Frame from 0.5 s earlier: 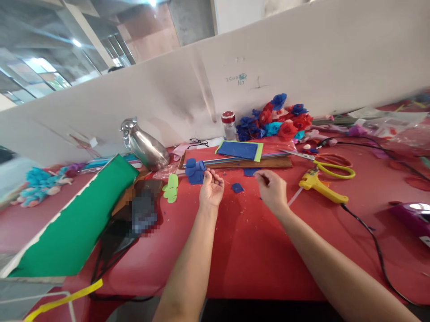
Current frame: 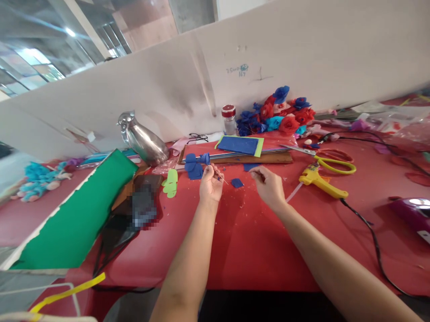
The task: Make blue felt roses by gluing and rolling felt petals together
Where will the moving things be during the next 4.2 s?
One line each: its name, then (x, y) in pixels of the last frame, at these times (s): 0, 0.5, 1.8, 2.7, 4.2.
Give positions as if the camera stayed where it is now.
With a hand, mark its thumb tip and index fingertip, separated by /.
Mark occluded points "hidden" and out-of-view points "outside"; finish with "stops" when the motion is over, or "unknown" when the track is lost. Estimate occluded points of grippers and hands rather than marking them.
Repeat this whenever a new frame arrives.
blue felt rose: (205, 159) (213, 161) (223, 163) (221, 164) (227, 165)
blue felt petal: (236, 183) (236, 183) (241, 176) (241, 174) (241, 177)
left hand: (213, 164)/(211, 167) (224, 166)/(221, 170) (241, 172)/(238, 175) (241, 173)/(237, 175) (244, 178)/(240, 178)
right hand: (254, 174)/(249, 175) (246, 186)/(244, 185) (243, 174)/(243, 181) (244, 174)/(245, 176) (243, 176)/(244, 181)

